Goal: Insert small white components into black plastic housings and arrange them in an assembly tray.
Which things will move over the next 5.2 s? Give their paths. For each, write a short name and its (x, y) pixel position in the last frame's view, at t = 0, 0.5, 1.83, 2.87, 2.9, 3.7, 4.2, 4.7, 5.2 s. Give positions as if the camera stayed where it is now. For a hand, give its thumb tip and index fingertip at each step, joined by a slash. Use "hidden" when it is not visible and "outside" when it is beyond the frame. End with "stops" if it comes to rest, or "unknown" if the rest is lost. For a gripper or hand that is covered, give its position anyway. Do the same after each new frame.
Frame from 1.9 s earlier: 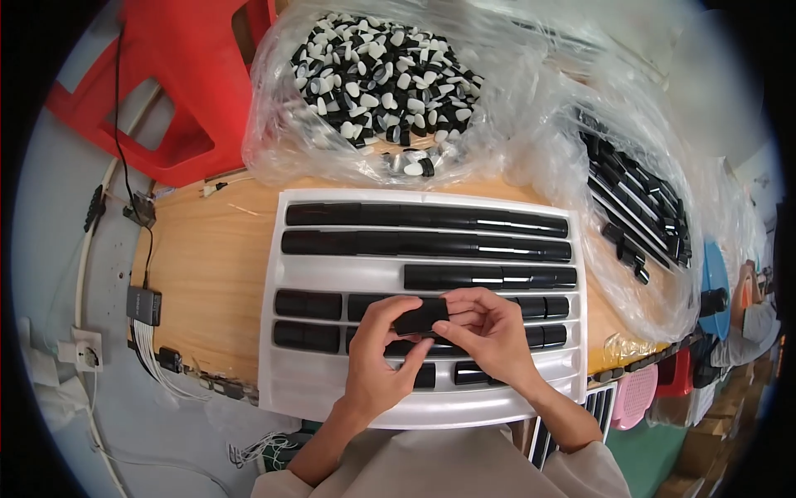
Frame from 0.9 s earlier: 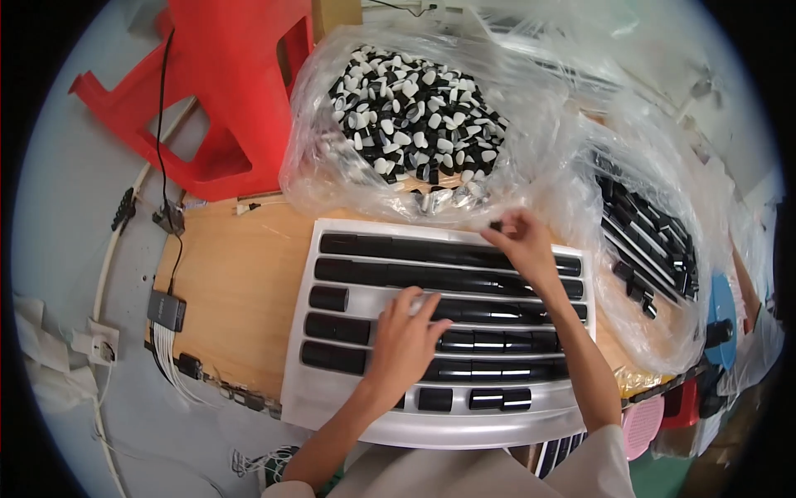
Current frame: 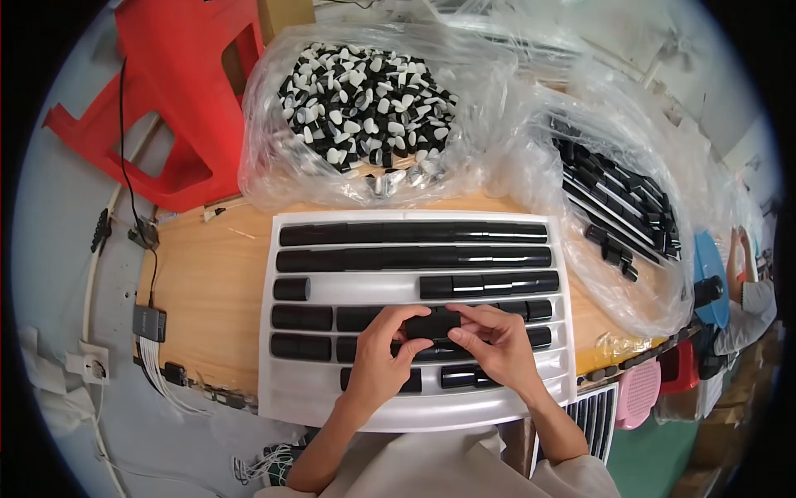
black plastic housing: (427, 325) (431, 328) (346, 289) (324, 289) stops
black plastic housing: (352, 380) (352, 380) (352, 380) (375, 382) (375, 382) (367, 334) (405, 346) (436, 352) (445, 353)
left hand: (426, 341)/(425, 312) (427, 336)/(433, 311) (308, 336)/(280, 308) (382, 397)/(365, 377) (382, 398)/(364, 376) (385, 351)/(365, 322) (419, 359)/(406, 330) (439, 367)/(430, 335) (445, 363)/(444, 336)
right hand: (452, 333)/(448, 306) (451, 335)/(448, 312) (363, 298)/(359, 281) (377, 162)/(377, 159) (377, 162)/(376, 158) (450, 341)/(451, 309) (430, 358)/(430, 325) (479, 291)/(417, 331) (461, 286)/(422, 336)

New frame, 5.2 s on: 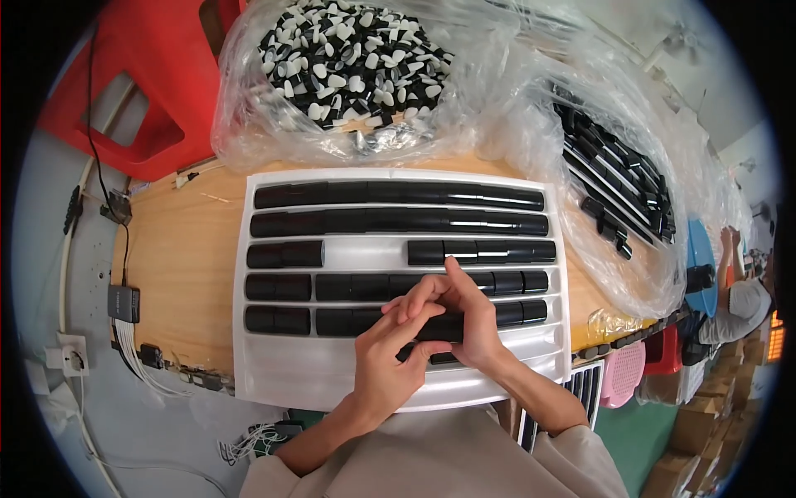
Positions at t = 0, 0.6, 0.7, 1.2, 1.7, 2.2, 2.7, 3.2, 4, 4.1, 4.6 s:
black plastic housing: (438, 326) (355, 256) (346, 253) stops
black plastic housing: (425, 253) (425, 253) (425, 253) (425, 253) (390, 270) (375, 286) (364, 278) (386, 291) (428, 310) (428, 309) (408, 303)
white component with black base: hidden hidden hidden hidden hidden (377, 135) (405, 264) (414, 281) hidden hidden hidden
left hand: (434, 337)/(435, 307) (310, 319)/(297, 295) (323, 320)/(323, 301) (436, 278)/(416, 240) (395, 285)/(384, 258) (385, 297)/(372, 272) (376, 291)/(364, 259) (388, 302)/(384, 271) (414, 319)/(426, 285) (412, 321)/(425, 287) (389, 316)/(398, 297)
right hand: (455, 252)/(411, 307) (377, 267)/(374, 247) (366, 265)/(365, 248) (406, 138)/(411, 139) (362, 138)/(361, 138) (381, 143)/(382, 129) (413, 274)/(410, 245) (410, 296)/(408, 269) (440, 239)/(398, 297) (433, 243)/(401, 298) (429, 250)/(392, 275)

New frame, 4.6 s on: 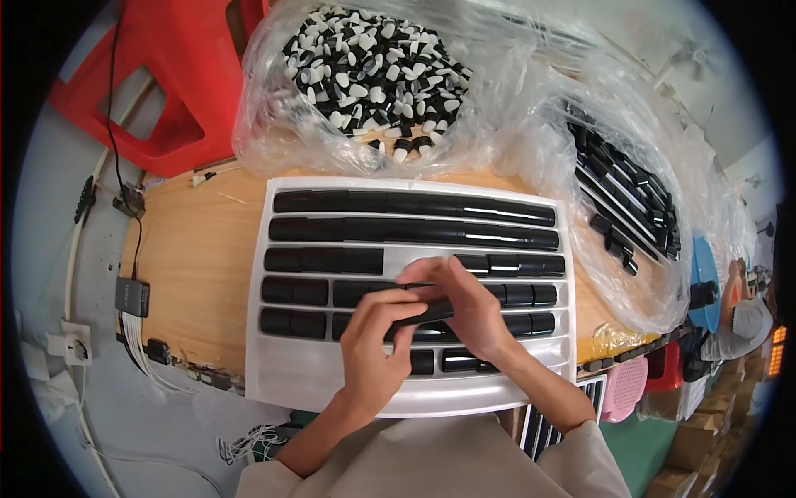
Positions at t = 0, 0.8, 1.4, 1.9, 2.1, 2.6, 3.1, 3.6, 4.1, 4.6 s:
black plastic housing: (425, 311) (404, 260) stops
black plastic housing: (473, 264) (473, 264) (476, 268) (394, 276) (404, 286) (422, 302) (454, 316) (461, 317) (462, 266) (444, 262)
white component with black base: hidden hidden (407, 142) (467, 273) (443, 293) (448, 301) hidden hidden hidden hidden
left hand: (406, 323)/(417, 305) (455, 347)/(467, 324) (475, 283)/(467, 261) (398, 284)/(394, 259) (408, 292)/(395, 268) (429, 309)/(426, 287) (460, 322)/(452, 299) (471, 320)/(458, 299) (399, 315)/(397, 279) (472, 300)/(474, 274)
right hand: (448, 261)/(411, 283) (432, 232)/(441, 216) (404, 152)/(413, 139) (465, 283)/(468, 262) (445, 306)/(450, 283) (436, 318)/(439, 287) (502, 245)/(418, 275) (478, 256)/(426, 283) (470, 284)/(473, 259) (466, 164)/(469, 162)

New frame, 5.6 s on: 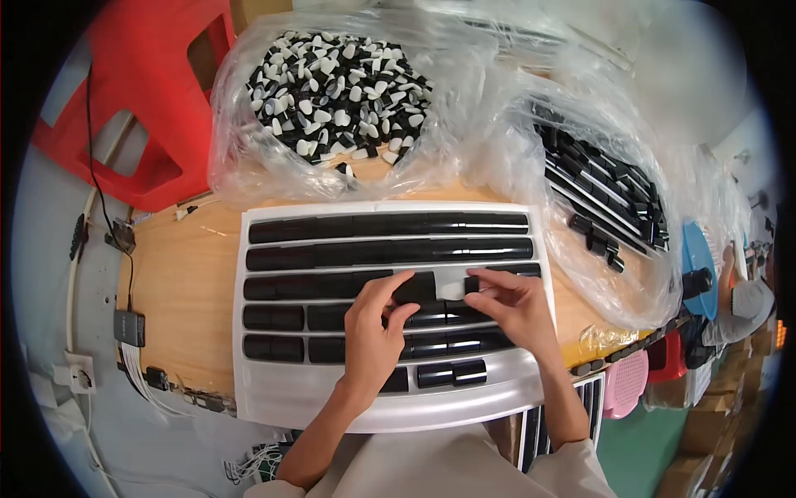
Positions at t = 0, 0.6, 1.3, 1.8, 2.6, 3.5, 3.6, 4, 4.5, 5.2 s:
black plastic housing: (414, 288) (426, 310) (467, 336) (431, 315) (464, 277) (453, 279) stops
black plastic housing: (506, 271) (506, 271) (506, 271) (506, 271) (506, 271) (408, 307) (403, 317) (352, 290) (333, 285) (354, 303)
white component with black base: (460, 288) (452, 305) hidden hidden hidden hidden hidden hidden hidden hidden
white component with black base: hidden hidden hidden hidden hidden hidden hidden (405, 160) (384, 192) (389, 294)
left hand: (411, 306)/(411, 274) (416, 321)/(421, 288) (443, 346)/(459, 314) (429, 330)/(432, 312) (459, 306)/(473, 284) (419, 316)/(418, 290) (413, 325)/(412, 300) (370, 296)/(356, 268) (352, 292)/(340, 269) (369, 312)/(359, 284)
right hand: (470, 299)/(470, 271) (447, 320)/(446, 289) (485, 265)/(440, 321) (452, 311)/(440, 301) (523, 271)/(509, 255) (413, 170)/(418, 166) (404, 159)/(408, 154) (411, 159)/(408, 152) (385, 200)/(387, 189) (389, 309)/(397, 282)

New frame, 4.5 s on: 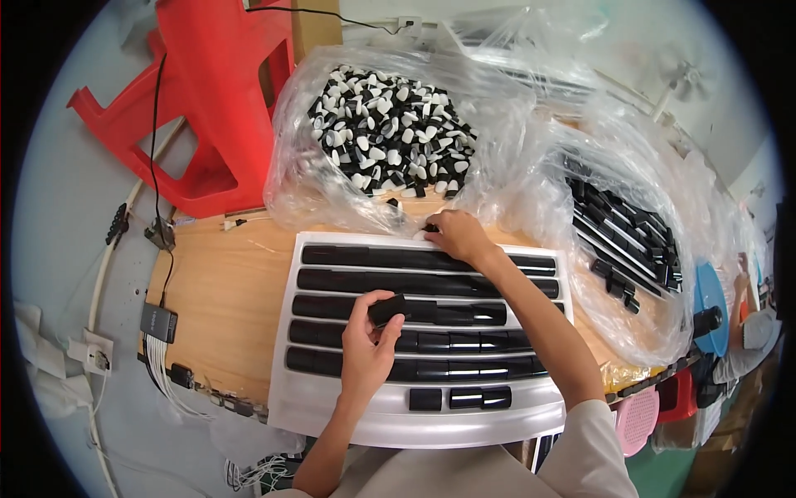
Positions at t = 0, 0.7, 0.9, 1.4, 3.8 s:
black plastic housing: (387, 309) (406, 326) (420, 330) (469, 353) hidden
black plastic housing: (552, 311) (552, 311) (552, 311) (552, 311) (441, 351)
white component with black base: (429, 229) (435, 321) (445, 325) hidden hidden
left hand: (402, 316)/(391, 296) (416, 335)/(408, 310) (428, 340)/(424, 315) (469, 365)/(471, 341) (447, 361)/(442, 327)
right hand: (430, 237)/(432, 227) (435, 334)/(443, 311) (439, 340)/(446, 319) (510, 284)/(448, 328) (457, 298)/(459, 295)

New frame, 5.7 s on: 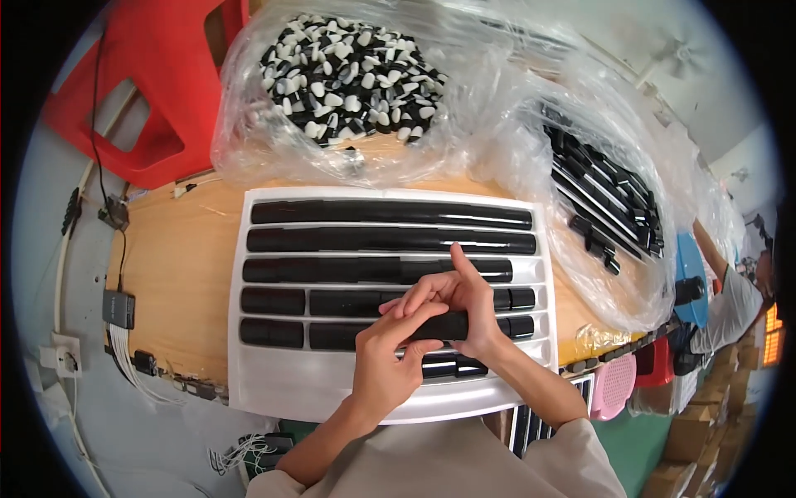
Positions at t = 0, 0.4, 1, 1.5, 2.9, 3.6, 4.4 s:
black plastic housing: (443, 326) (452, 325) (523, 269) stops
black plastic housing: (289, 301) (289, 301) (289, 301) (279, 301) (351, 374) (368, 373) (368, 373)
black plastic housing: (256, 300) (256, 300) (256, 300) (250, 303) hidden (309, 305) (382, 315)
white component with black base: hidden hidden hidden hidden hidden (371, 172) (410, 310)
left hand: (428, 337)/(443, 304) (429, 332)/(446, 301) (247, 323)/(227, 293) (287, 314)/(265, 288) (368, 387)/(352, 377) (322, 315)/(303, 293) (390, 329)/(374, 301)
right hand: (467, 238)/(410, 305) (475, 255)/(433, 293) (540, 271)/(543, 261) (506, 239)/(506, 222) (331, 197)/(330, 185) (379, 183)/(383, 166) (407, 322)/(405, 297)

